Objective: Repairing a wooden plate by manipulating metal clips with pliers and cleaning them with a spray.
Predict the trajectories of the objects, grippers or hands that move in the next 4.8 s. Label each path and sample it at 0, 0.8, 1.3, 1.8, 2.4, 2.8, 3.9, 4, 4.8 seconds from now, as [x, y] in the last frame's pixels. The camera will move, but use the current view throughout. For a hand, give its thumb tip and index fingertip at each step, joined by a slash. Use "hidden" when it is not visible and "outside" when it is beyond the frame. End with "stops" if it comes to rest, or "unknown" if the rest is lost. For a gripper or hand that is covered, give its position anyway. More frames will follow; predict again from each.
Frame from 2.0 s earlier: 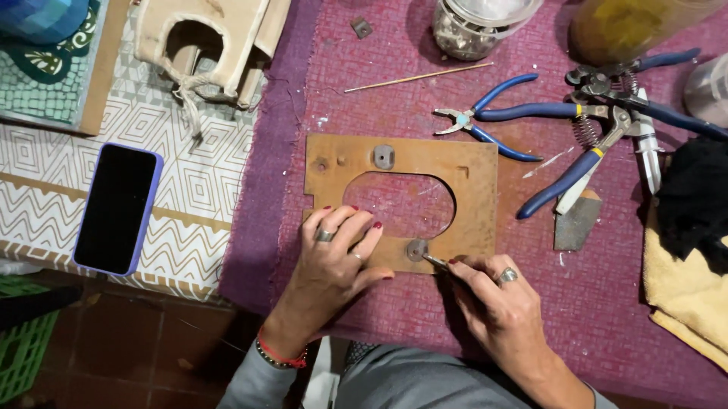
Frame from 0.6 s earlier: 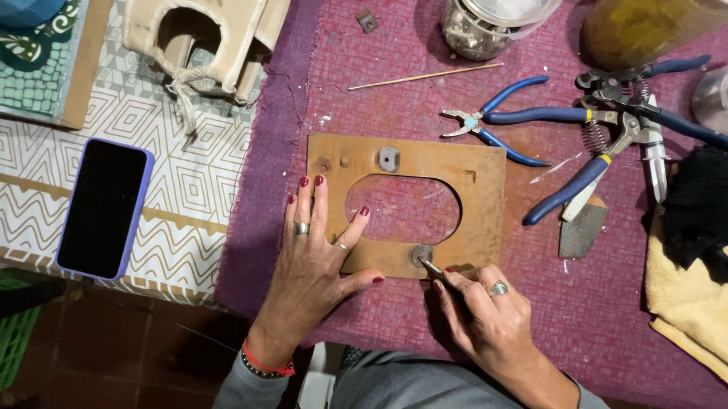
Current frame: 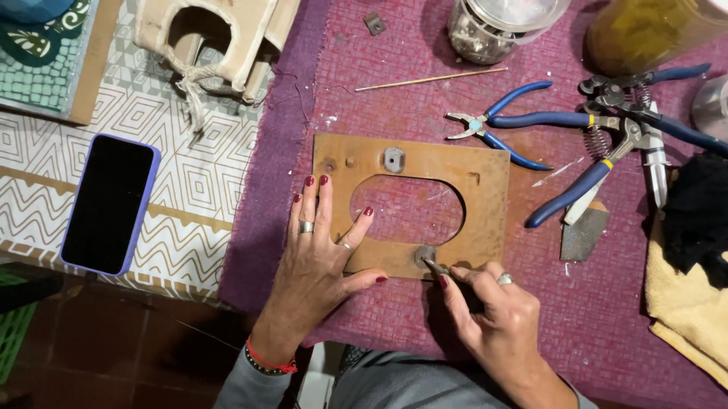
small screwdriver with black and blue handle: [457, 283] [448, 286] [445, 286] [443, 289] [454, 285] [467, 262] [463, 268] [463, 268] [527, 272]
left hand: [383, 279]/[371, 214] [389, 276]/[370, 211] [387, 275]/[373, 211] [387, 277]/[373, 215] [385, 275]/[372, 215] [386, 276]/[373, 215] [390, 277]/[340, 199] [391, 277]/[339, 199] [374, 279]/[374, 236]
right hand: [448, 283]/[456, 272] [440, 293]/[439, 269] [442, 295]/[437, 268] [438, 290]/[438, 269] [454, 296]/[450, 270] [455, 277]/[444, 258] [451, 276]/[440, 258] [453, 277]/[440, 256] [512, 271]/[503, 266]

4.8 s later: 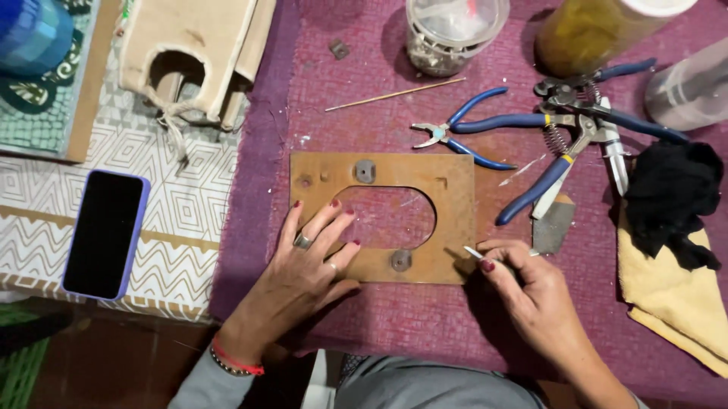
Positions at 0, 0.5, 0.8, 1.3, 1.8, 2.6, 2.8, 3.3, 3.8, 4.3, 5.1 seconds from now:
brown wooden plate with oval cutout and metal clips: [381, 218] [374, 226] [352, 237] [389, 227] stops
small screwdriver with black and blue handle: [503, 268] [530, 263] [473, 188] [437, 148] [512, 217] [460, 212] [454, 203] [431, 197] [432, 201] [431, 199] [444, 190]
left hand: [358, 286]/[354, 245] [359, 285]/[347, 263] [406, 301]/[371, 245] [454, 317]/[441, 257] [289, 268]/[284, 268] [386, 200]/[373, 149] [399, 209]/[376, 150] [416, 231]/[385, 156] stops
right hand: [489, 269]/[481, 264] [493, 258]/[473, 237] [445, 171]/[427, 157] [421, 140]/[399, 142] [489, 209]/[478, 220] [448, 218]/[455, 203] [444, 216]/[451, 203] [427, 221]/[437, 207] [433, 217]/[446, 216] [435, 216]/[445, 212] [442, 214]/[446, 199]

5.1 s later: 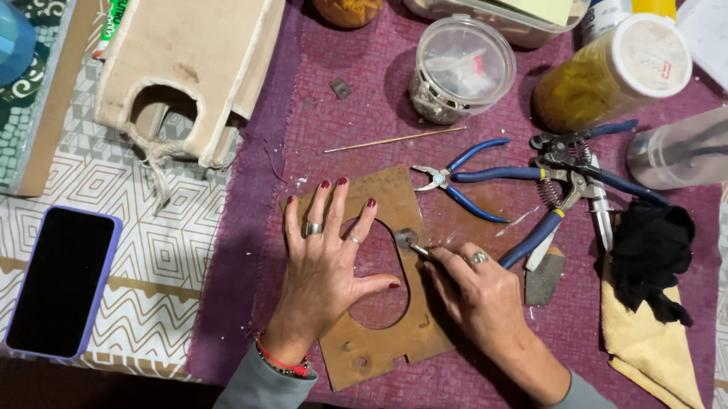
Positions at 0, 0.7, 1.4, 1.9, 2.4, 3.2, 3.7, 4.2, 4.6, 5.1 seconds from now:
brown wooden plate with oval cutout and metal clips: [366, 273] [366, 273] [366, 273] [366, 273] [366, 273] [370, 302] [289, 349] [353, 329] [394, 316] [393, 304]
small screwdriver with black and blue handle: [442, 265] [431, 270] [478, 279] [546, 344] [581, 401] outside outside outside outside [566, 378]
left hand: [400, 284]/[374, 204] [399, 285]/[376, 205] [399, 285]/[367, 204] [352, 270]/[363, 231] [354, 369]/[341, 319] [414, 382]/[418, 346] outside unknown
right hand: [430, 267]/[435, 252] [424, 272]/[432, 260] [458, 272]/[469, 257] [516, 314]/[521, 294] [494, 353]/[498, 331] [453, 395]/[439, 350] [530, 287]/[535, 253] [501, 328]/[507, 298] [476, 348]/[482, 315] [530, 336]/[542, 311]

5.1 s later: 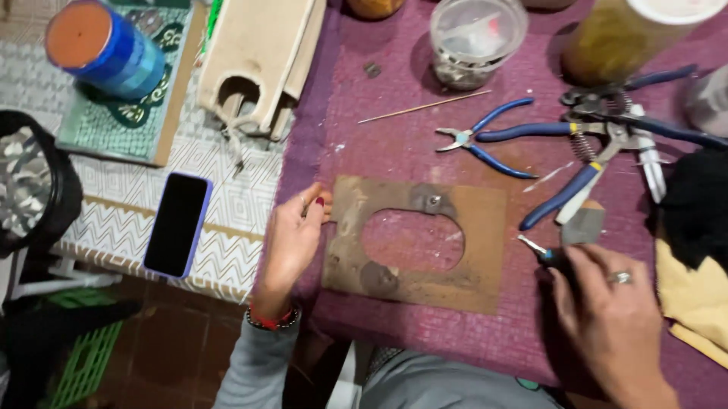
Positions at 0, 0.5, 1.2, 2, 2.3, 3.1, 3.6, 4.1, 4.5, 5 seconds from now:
small screwdriver with black and blue handle: [554, 262] [560, 260] [526, 268] [510, 257] [512, 255] [506, 226] [455, 220] [457, 192] [448, 187] [449, 186]
left hand: [317, 204]/[318, 185] [394, 269]/[358, 210] [345, 266]/[328, 212] [352, 282]/[347, 228] [371, 282]/[369, 229] [368, 253]/[373, 190] [408, 257]/[401, 188] [415, 259]/[410, 191] [420, 274]/[414, 196] [422, 274]/[415, 198]
right hand: [558, 273]/[567, 245] [578, 276]/[589, 255] [539, 281]/[545, 256] [528, 275]/[532, 250] [521, 273]/[526, 246] [529, 230]/[532, 241] [491, 229]/[489, 221] [499, 227]/[500, 222] [492, 223]/[511, 215] [505, 228]/[493, 193]

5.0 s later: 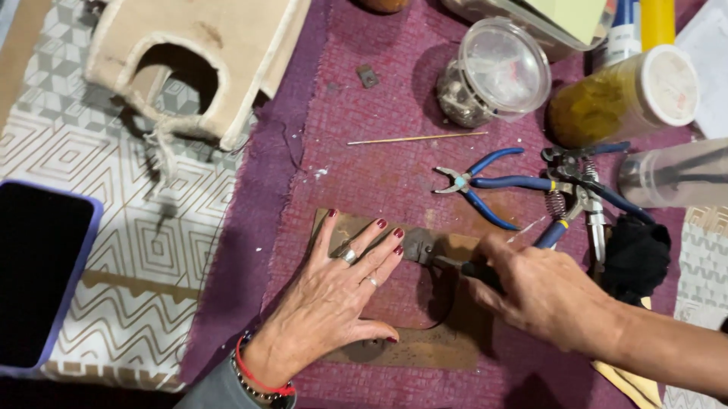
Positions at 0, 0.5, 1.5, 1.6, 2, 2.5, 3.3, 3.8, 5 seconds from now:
small screwdriver with black and blue handle: [475, 270] [493, 255] [478, 249] [473, 252] [462, 255] [456, 249] [444, 257] [454, 242] [443, 230]
left hand: [395, 337]/[398, 250] [390, 321]/[391, 257] [341, 248]/[348, 235] [341, 248]/[349, 235] [339, 246]/[347, 234] [338, 245]/[346, 233] [339, 243]/[345, 231] [357, 264]/[373, 238] [394, 263]/[393, 251]
right hand: [479, 289]/[467, 247] [493, 256]/[494, 246] [525, 222]/[495, 221] [514, 226]/[477, 233] [493, 233]/[454, 232] [438, 225]/[426, 202] [465, 229]/[443, 205] [440, 232]/[452, 218] [436, 236]/[462, 251]

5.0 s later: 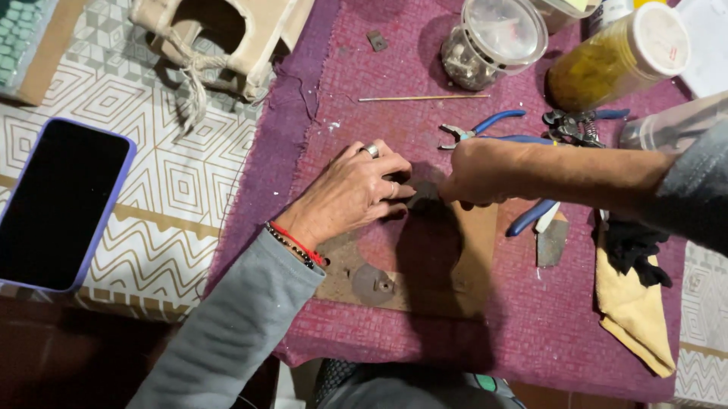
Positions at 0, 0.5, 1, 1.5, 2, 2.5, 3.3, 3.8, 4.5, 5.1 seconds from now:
brown wooden plate with oval cutout and metal clips: [407, 239] [407, 239] [407, 239] [407, 239] [407, 239] [407, 239] [407, 239] [407, 239] [400, 244] [357, 222]
small screwdriver with black and blue handle: [455, 187] [457, 191] [456, 189] [456, 189] [456, 189] [455, 192] [451, 192] [461, 196] [501, 284] [506, 270]
left hand: [410, 211]/[409, 201] [408, 212]/[405, 191] [406, 211]/[403, 190] [404, 210]/[403, 190] [403, 209]/[403, 189] [403, 211]/[402, 191] [398, 208]/[400, 193] [395, 208]/[401, 189] [393, 211]/[413, 175] [330, 205]/[333, 139]
right hand: [448, 193]/[472, 207] [449, 194]/[479, 190] [451, 200]/[479, 193] [452, 203]/[482, 198] [453, 206]/[481, 201] [453, 209]/[481, 201] [462, 185]/[494, 202] [460, 203]/[485, 214] [498, 296]/[476, 286] [488, 281]/[467, 260]

